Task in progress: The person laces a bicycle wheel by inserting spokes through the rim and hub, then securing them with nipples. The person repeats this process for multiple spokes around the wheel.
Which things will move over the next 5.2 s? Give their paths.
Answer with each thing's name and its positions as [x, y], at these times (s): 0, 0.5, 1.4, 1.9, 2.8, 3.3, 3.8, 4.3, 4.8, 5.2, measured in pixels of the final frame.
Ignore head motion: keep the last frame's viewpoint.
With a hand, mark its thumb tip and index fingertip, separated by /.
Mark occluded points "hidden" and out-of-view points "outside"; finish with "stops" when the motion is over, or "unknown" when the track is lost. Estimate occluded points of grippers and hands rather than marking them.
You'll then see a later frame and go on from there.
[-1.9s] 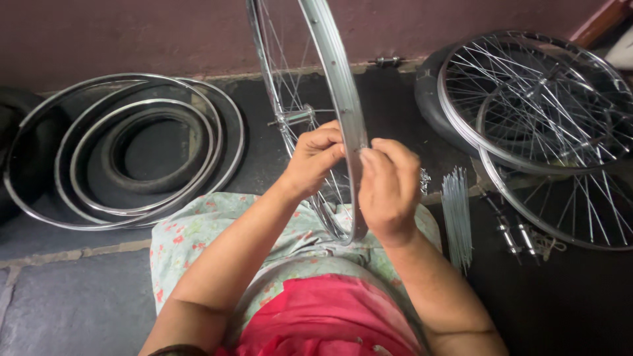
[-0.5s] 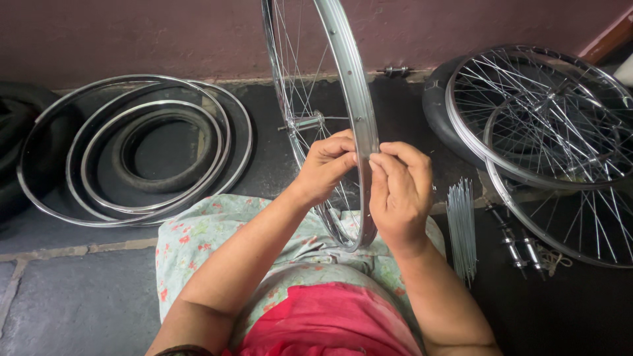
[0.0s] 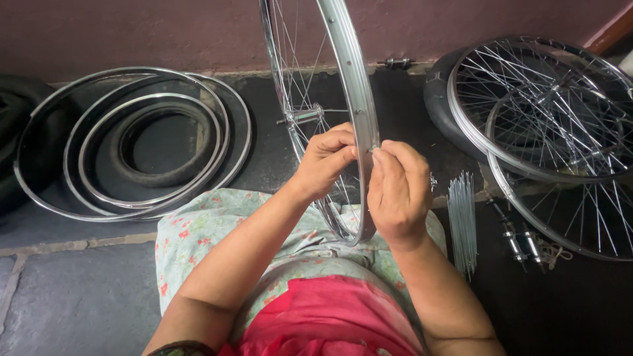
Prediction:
right hand: [378, 152]/[379, 147] [376, 150]/[377, 141] [367, 151]/[370, 144] [363, 152]/[366, 146] [366, 165]/[363, 149] [376, 185]/[387, 154] [367, 202]/[385, 173] [367, 205]/[383, 175] [366, 208]/[378, 180] [363, 208]/[367, 181]

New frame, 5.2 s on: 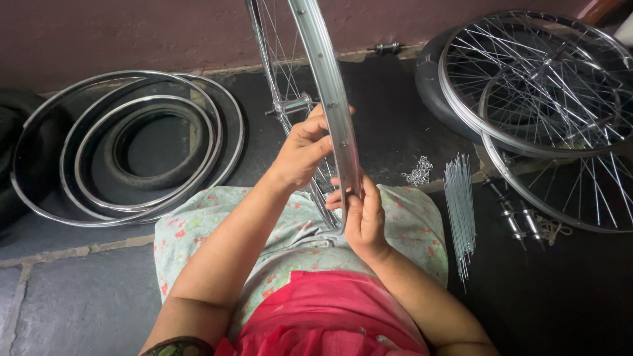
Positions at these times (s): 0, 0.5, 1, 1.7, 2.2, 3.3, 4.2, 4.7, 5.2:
partly laced silver bicycle wheel: [308, 106] [307, 102] [305, 91] [308, 95] [308, 95] [266, 104] [274, 110] [271, 103] [271, 91]
thin steel spoke: hidden hidden hidden hidden hidden hidden [462, 208] [462, 202] [432, 90]
thin steel spoke: hidden hidden hidden hidden hidden hidden [462, 208] [462, 204] [429, 92]
left hand: [338, 140]/[346, 135] [336, 140]/[354, 137] [324, 116]/[324, 109] [317, 110]/[318, 105] [344, 138]/[321, 93] [253, 213]/[240, 172] [220, 201]/[205, 143] [205, 188]/[184, 124] [199, 164]/[164, 101]
right hand: [354, 195]/[356, 168] [352, 200]/[353, 175] [349, 201]/[350, 175] [597, 236]/outside [618, 254]/outside [447, 221]/[476, 215] [474, 223]/[476, 225] [477, 228]/[480, 228] [436, 145]/[438, 133]

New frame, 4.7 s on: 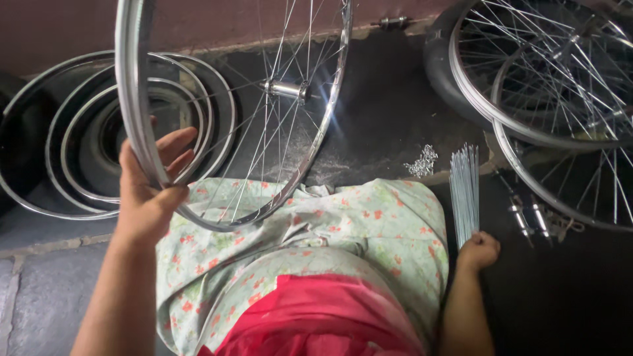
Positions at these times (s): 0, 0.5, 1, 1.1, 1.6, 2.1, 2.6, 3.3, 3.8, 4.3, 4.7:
partly laced silver bicycle wheel: [252, 94] [254, 79] [266, 75] [270, 74] [270, 76] [270, 73] [270, 74] [281, 77] [276, 75] [284, 73] [285, 74]
thin steel spoke: [468, 198] [447, 71] [373, 63] [380, 58] [373, 110] [348, 106] stops
thin steel spoke: [468, 198] [437, 77] [360, 74] [365, 70] [339, 95] [360, 44] [389, 35] [406, 46] [436, 96] [394, 95] [395, 94]
left hand: [181, 192]/[150, 121] [173, 165]/[127, 93] [177, 161]/[132, 86] [177, 152]/[132, 80] [176, 146]/[122, 75] [175, 149]/[120, 74] [176, 157]/[125, 74] [182, 154]/[140, 78] [173, 137]/[127, 64] [180, 135]/[143, 58] [183, 135]/[147, 64]
right hand: [482, 224]/[485, 224] [442, 136]/[445, 123] [379, 113]/[377, 101] [382, 110]/[381, 98] [374, 119]/[367, 106] [389, 116]/[384, 98] [390, 139]/[401, 93] [409, 123]/[412, 95] [429, 118]/[428, 104] [450, 106]/[432, 100] [454, 107]/[435, 103]

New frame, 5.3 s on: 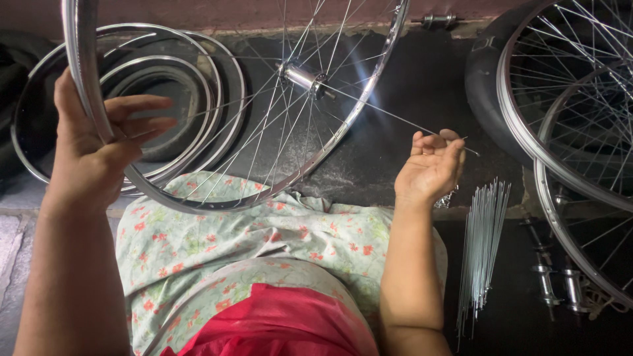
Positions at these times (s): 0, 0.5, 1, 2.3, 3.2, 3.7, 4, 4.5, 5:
partly laced silver bicycle wheel: [267, 83] [270, 78] [276, 52] [260, 80] [238, 80] [269, 81] [270, 79] [253, 79] [245, 74]
thin steel spoke: [401, 119] [384, 111] [346, 88] [230, 72] [180, 48] [207, 83] [197, 99] [218, 97] [208, 102]
left hand: [137, 144]/[88, 61] [143, 150]/[96, 71] [146, 135]/[149, 69] [126, 39]/[130, 39] outside [157, 93]/[168, 81] [122, 147]/[156, 114] [149, 143]/[146, 85] [155, 142]/[156, 85]
right hand: [467, 144]/[446, 133] [423, 122]/[412, 120] [348, 95]/[353, 92] [325, 104]/[328, 101] [318, 104]/[321, 99] [331, 103]/[334, 100] [334, 108]/[339, 105] [268, 104]/[254, 85] [235, 104]/[230, 93]

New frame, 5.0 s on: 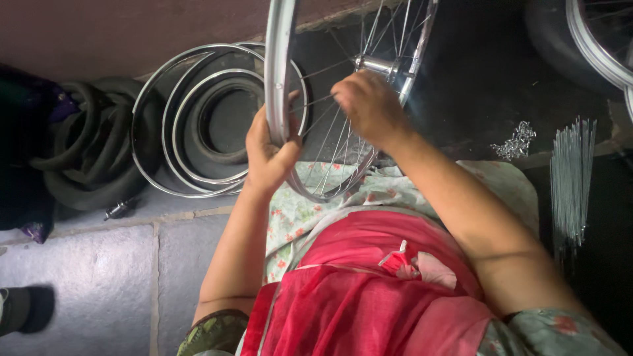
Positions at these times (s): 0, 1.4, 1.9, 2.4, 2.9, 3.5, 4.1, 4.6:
partly laced silver bicycle wheel: [354, 71] [373, 68] [359, 68] [363, 72] [359, 71] [329, 52] [352, 33] [369, 30]
left hand: [293, 139]/[287, 95] [338, 147]/[325, 87] [328, 140]/[311, 79] [338, 149]/[323, 92] [341, 155]/[316, 100] [270, 118]/[266, 95] [267, 61]/[270, 30] [277, 33]/outside
right hand: [339, 97]/[336, 89] [340, 127]/[341, 114] [346, 124]/[345, 116] [338, 127]/[342, 116] [349, 129]/[351, 104] [470, 141]/[473, 132] [512, 112]/[515, 121] [522, 113]/[521, 116]

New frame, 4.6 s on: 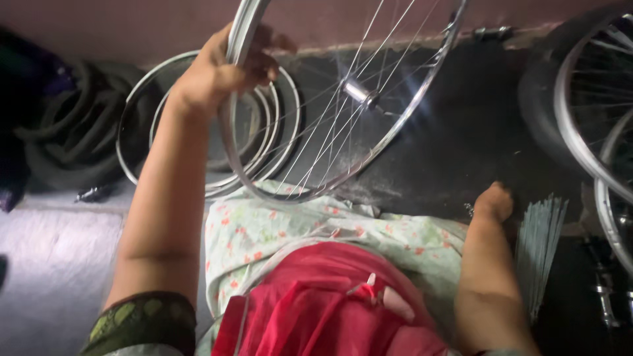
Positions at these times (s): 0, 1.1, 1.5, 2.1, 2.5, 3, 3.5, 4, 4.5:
partly laced silver bicycle wheel: [344, 89] [387, 126] [366, 127] [387, 128] [389, 126] [392, 133] [384, 135] [389, 137] [380, 136]
small metal spoke nipple: hidden hidden hidden hidden hidden [427, 221] [413, 215] [413, 215] [397, 208]
left hand: [252, 77]/[270, 37] [424, 190]/[422, 151] [381, 226]/[410, 186] [402, 204]/[404, 203] [414, 201]/[422, 194] [423, 200]/[429, 196] [418, 201]/[423, 196] [412, 208]/[420, 198] [394, 236]/[425, 187]
right hand: [498, 180]/[498, 182] [372, 261]/[375, 256] [368, 264]/[367, 261] [365, 284]/[367, 282] [441, 280]/[433, 270] [436, 226]/[437, 223] [421, 226]/[417, 220] [422, 230]/[419, 222] [409, 233]/[402, 215]

